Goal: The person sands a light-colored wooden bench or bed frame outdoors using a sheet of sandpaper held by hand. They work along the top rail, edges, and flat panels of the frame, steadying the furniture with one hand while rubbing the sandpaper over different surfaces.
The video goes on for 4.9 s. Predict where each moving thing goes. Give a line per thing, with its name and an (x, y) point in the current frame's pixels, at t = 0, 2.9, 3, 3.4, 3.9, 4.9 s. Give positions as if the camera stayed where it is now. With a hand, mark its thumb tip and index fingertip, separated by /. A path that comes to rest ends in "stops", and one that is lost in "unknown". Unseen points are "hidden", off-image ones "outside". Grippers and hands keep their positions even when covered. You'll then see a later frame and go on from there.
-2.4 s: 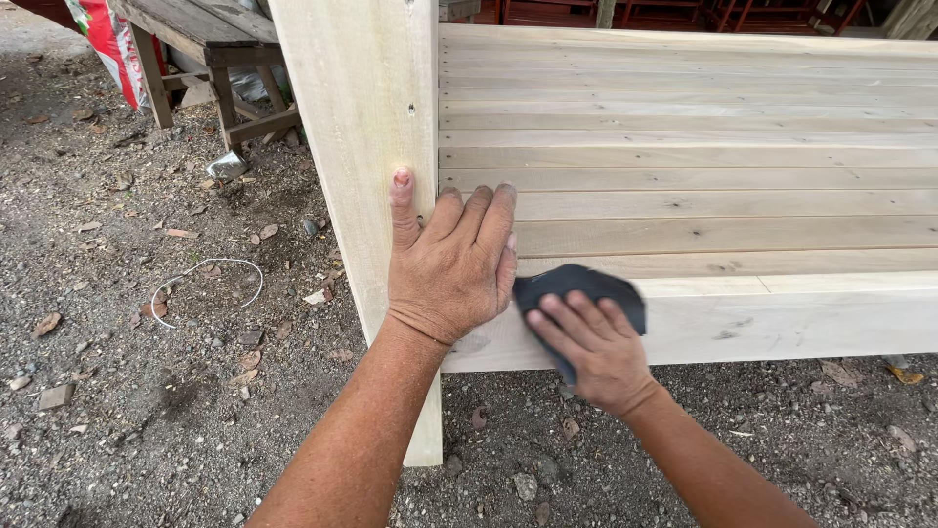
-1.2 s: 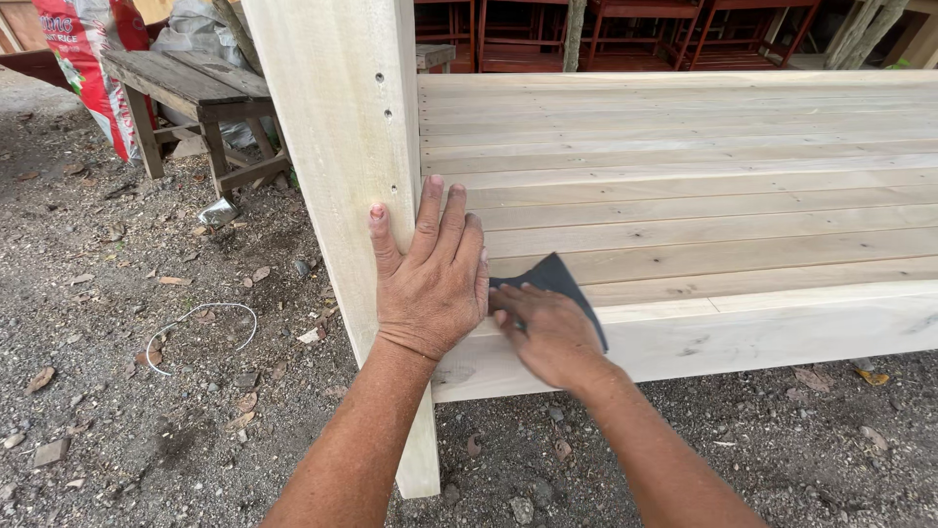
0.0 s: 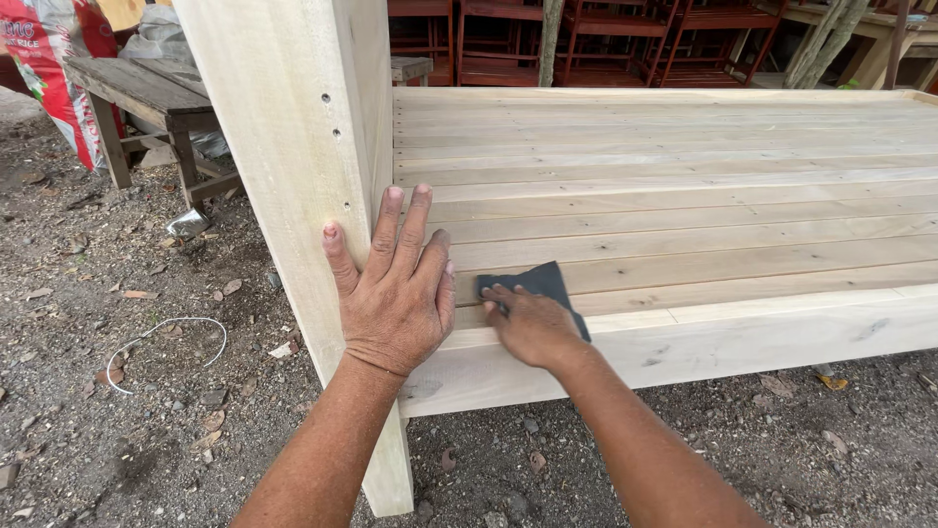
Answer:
dark gray sandpaper sheet: (533, 299) hidden hidden outside outside (328, 126)
left hand: (443, 265)/(437, 242) outside unknown
right hand: (494, 306)/(496, 292) outside outside outside (304, 48)/(258, 17) (314, 201)/(256, 167)

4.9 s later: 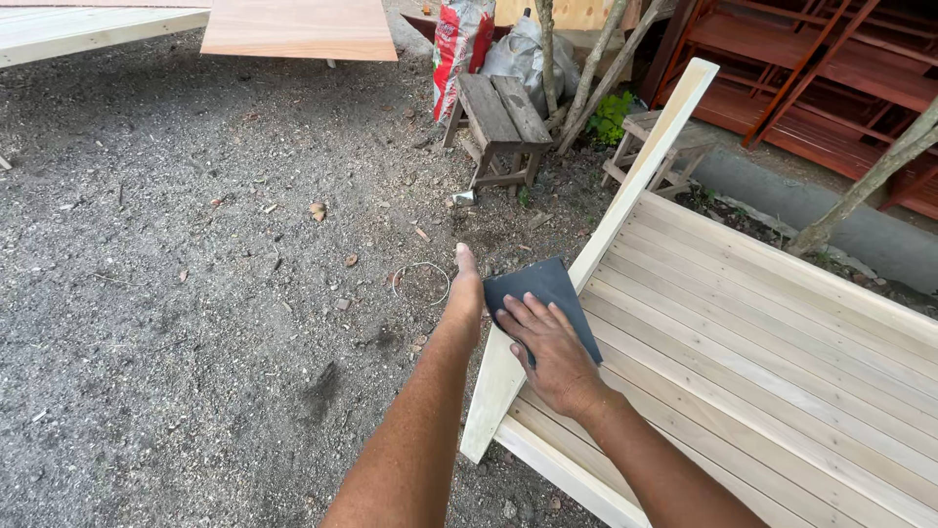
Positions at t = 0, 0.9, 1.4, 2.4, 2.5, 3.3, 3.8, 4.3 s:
dark gray sandpaper sheet: (541, 309) (542, 326) (600, 249) (548, 256) (561, 254) (494, 290) (506, 285) (493, 296)
left hand: (461, 247)/(474, 268) (481, 216)/(483, 241) (428, 211)/(427, 234) (385, 237)/(383, 268) (382, 243)/(381, 273) (393, 243)/(388, 264) (402, 235)/(402, 263) (391, 251)/(394, 274)
right hand: (512, 346)/(500, 312) (508, 352)/(496, 320) (571, 267)/(555, 246) (521, 292)/(496, 269) (525, 284)/(504, 256) (468, 322)/(450, 295) (480, 318)/(463, 290) (475, 339)/(449, 310)

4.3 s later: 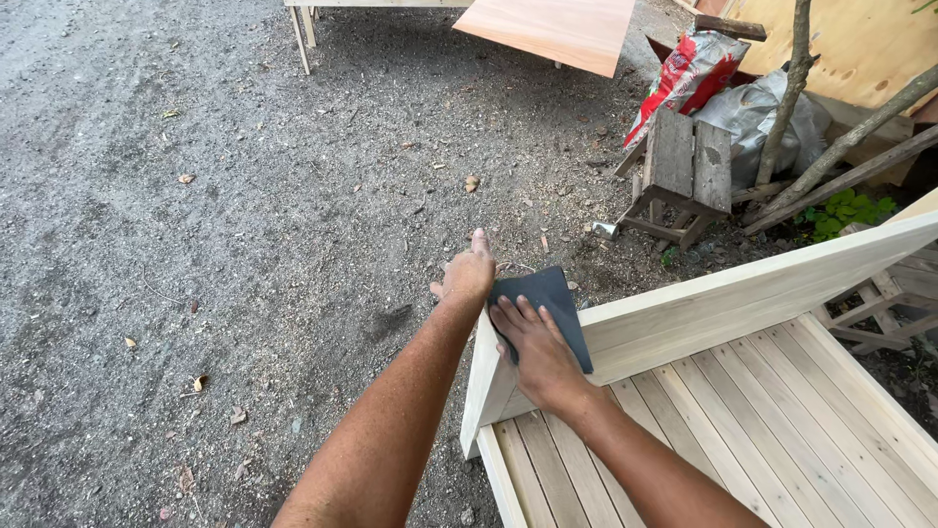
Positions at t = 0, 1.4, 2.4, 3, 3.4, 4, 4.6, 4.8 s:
dark gray sandpaper sheet: (539, 315) (540, 317) (531, 318) (516, 291) (513, 293) (529, 315) (521, 315) (513, 300)
left hand: (478, 233)/(478, 256) (468, 237)/(471, 259) (446, 239)/(449, 265) (451, 243)/(452, 268) (452, 246)/(450, 268) (490, 248)/(468, 257) (451, 244)/(441, 258) (456, 243)/(449, 256)
right hand: (499, 341)/(495, 305) (509, 346)/(493, 318) (508, 349)/(486, 321) (485, 322)/(467, 299) (479, 323)/(465, 300) (493, 347)/(471, 323) (490, 341)/(472, 317) (485, 333)/(467, 309)

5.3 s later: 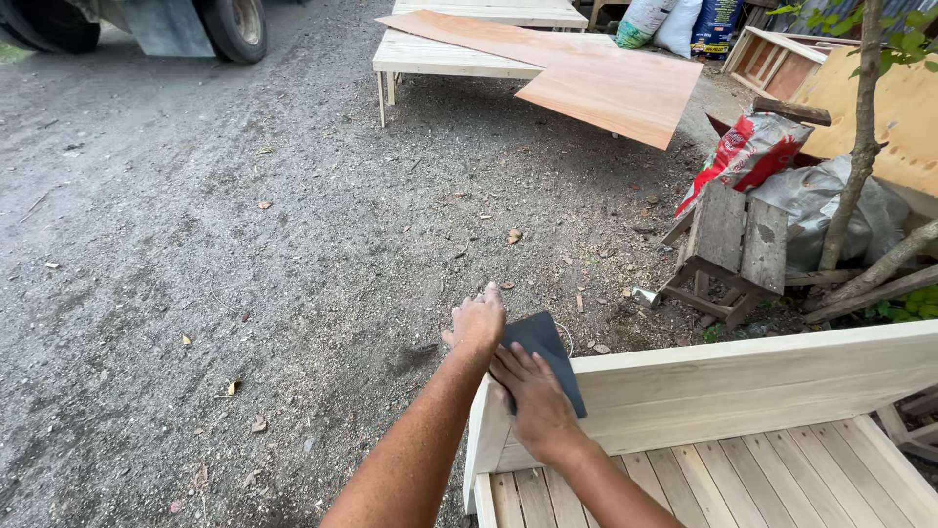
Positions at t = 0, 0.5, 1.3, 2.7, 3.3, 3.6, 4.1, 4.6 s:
dark gray sandpaper sheet: (538, 361) (563, 370) (668, 365) (649, 362) (634, 362) (653, 364) (707, 366) (754, 368)
left hand: (489, 285)/(482, 298) (517, 292)/(508, 304) (535, 343)/(515, 328) (511, 321)/(513, 312) (519, 325)/(517, 315) (524, 335)/(514, 333) (549, 341)/(535, 336) (548, 343)/(529, 343)
right hand: (508, 382)/(500, 350) (538, 394)/(529, 362) (625, 364)/(624, 337) (597, 359)/(593, 335) (591, 366)/(588, 341) (611, 366)/(606, 339) (664, 364)/(662, 336) (701, 356)/(704, 331)

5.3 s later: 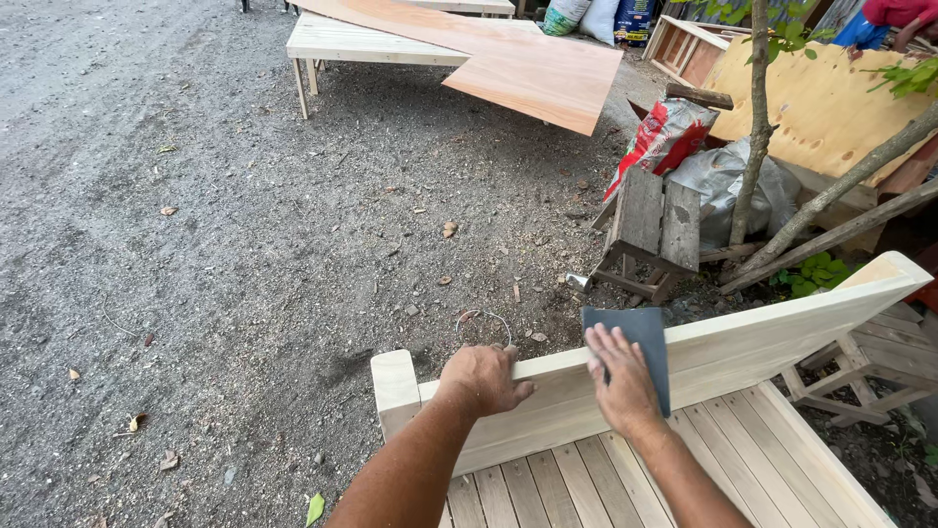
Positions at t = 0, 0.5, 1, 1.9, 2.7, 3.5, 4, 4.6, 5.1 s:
dark gray sandpaper sheet: (627, 353) (650, 348) (641, 355) (678, 353) (733, 340) (571, 368) (536, 369) (581, 364) (599, 357)
left hand: (537, 384)/(499, 365) (540, 384)/(501, 367) (546, 382)/(508, 367) (563, 383)/(528, 359) (564, 381)/(528, 365) (532, 333)/(526, 342) (501, 333)/(490, 298) (419, 317)/(423, 310) (428, 300)/(437, 291)
right hand: (603, 357)/(603, 329) (629, 345)/(628, 320) (609, 352)/(614, 327) (652, 342)/(655, 319) (690, 327)/(693, 307) (543, 391)/(547, 355) (515, 392)/(519, 356) (534, 382)/(538, 346) (536, 364)/(554, 329)

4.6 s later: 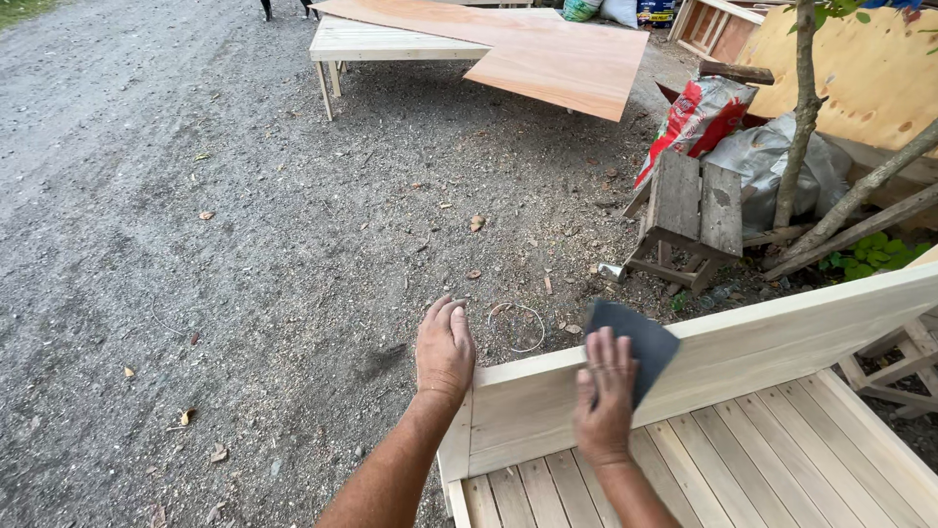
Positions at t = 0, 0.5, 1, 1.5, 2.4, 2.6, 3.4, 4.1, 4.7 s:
dark gray sandpaper sheet: (627, 352) (647, 344) (651, 326) (649, 308) (670, 285) (627, 292) (568, 314) (708, 302) (657, 299)
left hand: (458, 308)/(461, 302) (467, 290)/(475, 282) (477, 274)/(480, 293) (454, 253)/(461, 265) (436, 257)/(426, 254) (431, 279)/(420, 282) (419, 282)/(419, 278) (429, 291)/(422, 279) (539, 292)/(505, 294)
right hand: (577, 372)/(580, 335) (581, 353)/(598, 316) (587, 343)/(611, 309) (577, 332)/(604, 294) (598, 313)/(612, 278) (564, 322)/(583, 285) (530, 345)/(527, 317) (648, 309)/(679, 279) (609, 315)/(636, 287)

